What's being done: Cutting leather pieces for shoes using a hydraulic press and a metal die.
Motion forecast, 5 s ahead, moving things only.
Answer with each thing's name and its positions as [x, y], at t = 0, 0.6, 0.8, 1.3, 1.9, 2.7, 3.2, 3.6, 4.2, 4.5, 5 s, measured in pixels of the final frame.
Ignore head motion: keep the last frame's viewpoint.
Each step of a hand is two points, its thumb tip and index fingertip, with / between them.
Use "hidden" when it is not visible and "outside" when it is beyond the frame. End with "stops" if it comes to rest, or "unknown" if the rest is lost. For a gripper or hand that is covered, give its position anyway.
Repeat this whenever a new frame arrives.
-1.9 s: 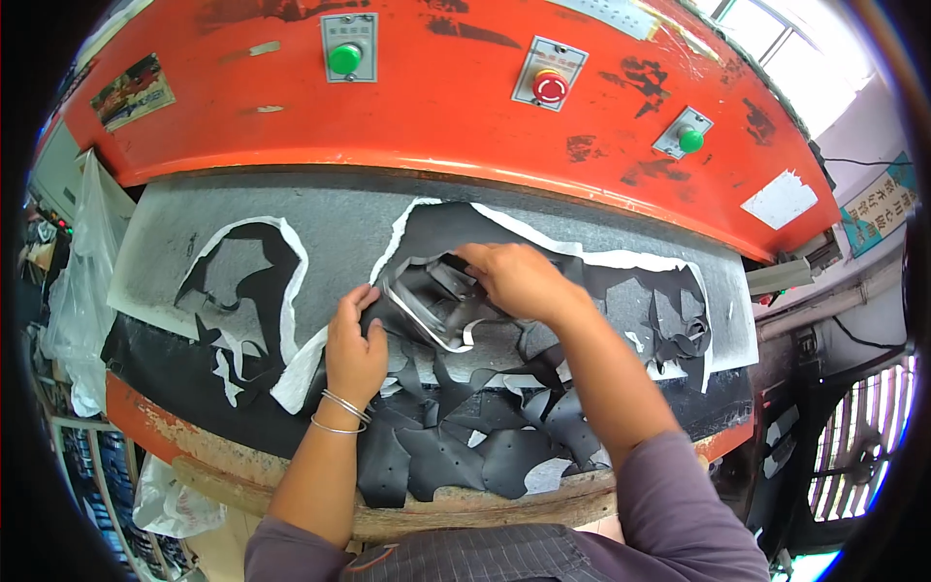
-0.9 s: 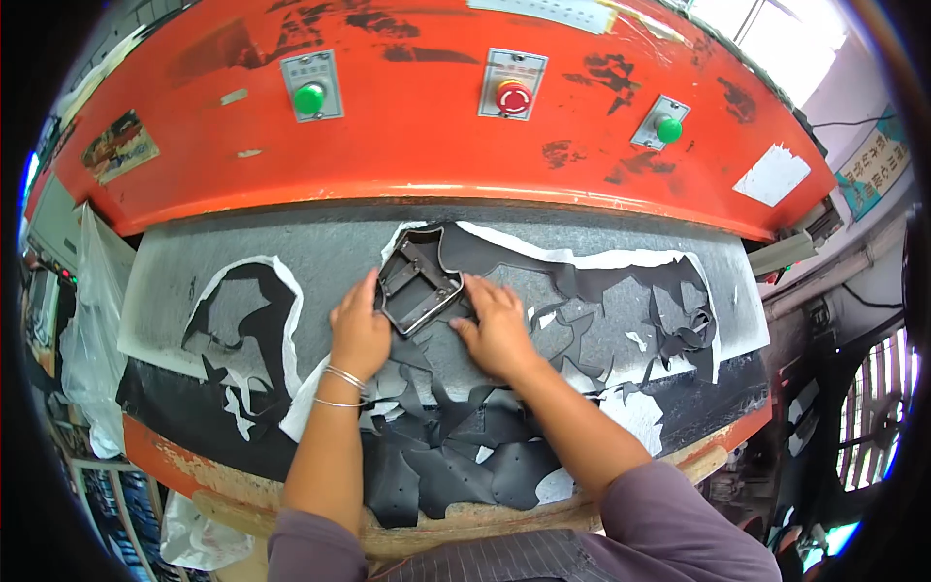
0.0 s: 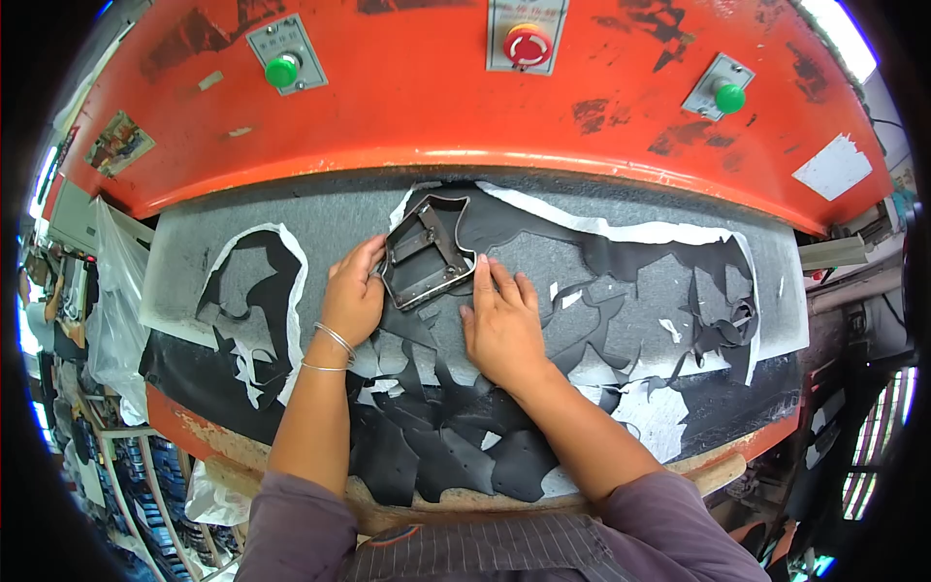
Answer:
metal cutting die: [428, 250] [421, 314] [427, 298] [439, 270] [448, 249] [431, 254] [417, 260] [422, 256] [426, 256] [430, 264] hidden
left hand: [370, 279]/[379, 239] [249, 282]/[261, 271] [431, 498]/[426, 487] [447, 505]/[443, 502] [388, 282]/[373, 232] [378, 296]/[374, 240] [363, 299]/[346, 243] [371, 297]/[352, 236] [377, 295]/[362, 238] [347, 272]/[318, 226] [277, 259]/[271, 283]
right hand: [463, 311]/[483, 259] [780, 217]/[828, 202] [581, 388]/[626, 355] [506, 330]/[518, 289] [499, 283]/[492, 236] [478, 273]/[474, 242] [487, 269]/[492, 230] [473, 275]/[471, 242] [474, 275]/[469, 238] [537, 245]/[556, 206] [759, 239]/[806, 216]

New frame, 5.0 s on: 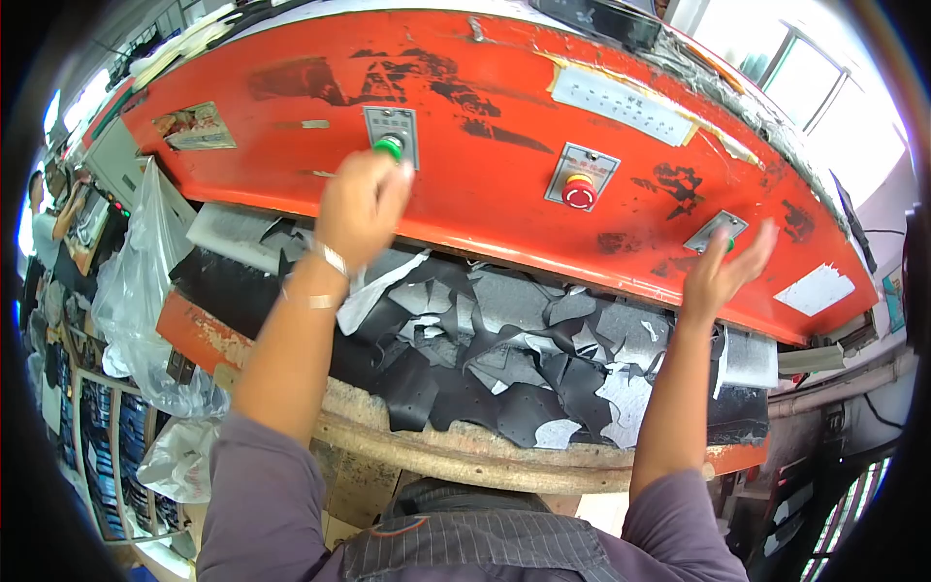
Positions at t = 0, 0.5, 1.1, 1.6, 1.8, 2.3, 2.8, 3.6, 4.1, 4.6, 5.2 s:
metal cutting die: hidden hidden [486, 279] [613, 326] [570, 366] [706, 452] stops
black leather sheet with white edge: [487, 310] [487, 310] [487, 310] [487, 310] [487, 310] [487, 310] [483, 317] [196, 206] [281, 324] [297, 344] [290, 329]
left hand: [412, 184]/[395, 201] [456, 456]/[450, 455] [441, 369]/[435, 340] [463, 390]/[446, 344] [552, 436]/[529, 369] [426, 448]/[416, 431] [351, 370]/[330, 356] [92, 280]/[86, 257] [214, 353]/[181, 308] [251, 397]/[245, 349] [151, 331]/[150, 332]
right hand: [712, 236]/[747, 222] [475, 483]/[475, 455] [434, 325]/[465, 290] [641, 345]/[626, 330] [595, 404]/[593, 398] [698, 482]/[700, 479] [682, 374]/[692, 364] [124, 298]/[140, 280] [588, 147]/[606, 168] [465, 287]/[485, 261] [243, 377]/[257, 337]

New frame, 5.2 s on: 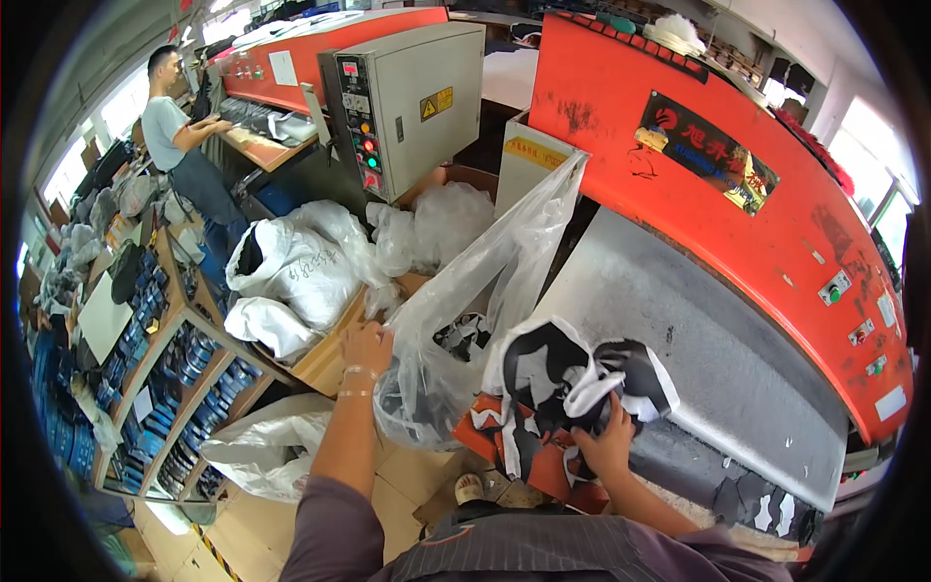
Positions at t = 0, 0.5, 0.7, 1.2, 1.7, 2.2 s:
black leather sheet with white edge: [567, 386] [409, 320] hidden hidden hidden hidden
large clear plastic bag: [458, 313] [524, 280] [694, 395] stops
left hand: [388, 330]/[376, 330] [306, 333]/[312, 328] unknown
right hand: [576, 434]/[615, 395] [380, 343]/[377, 325] [417, 357]/[404, 331] [790, 484]/[795, 492] [768, 483]/[767, 483] [738, 482]/[744, 473]

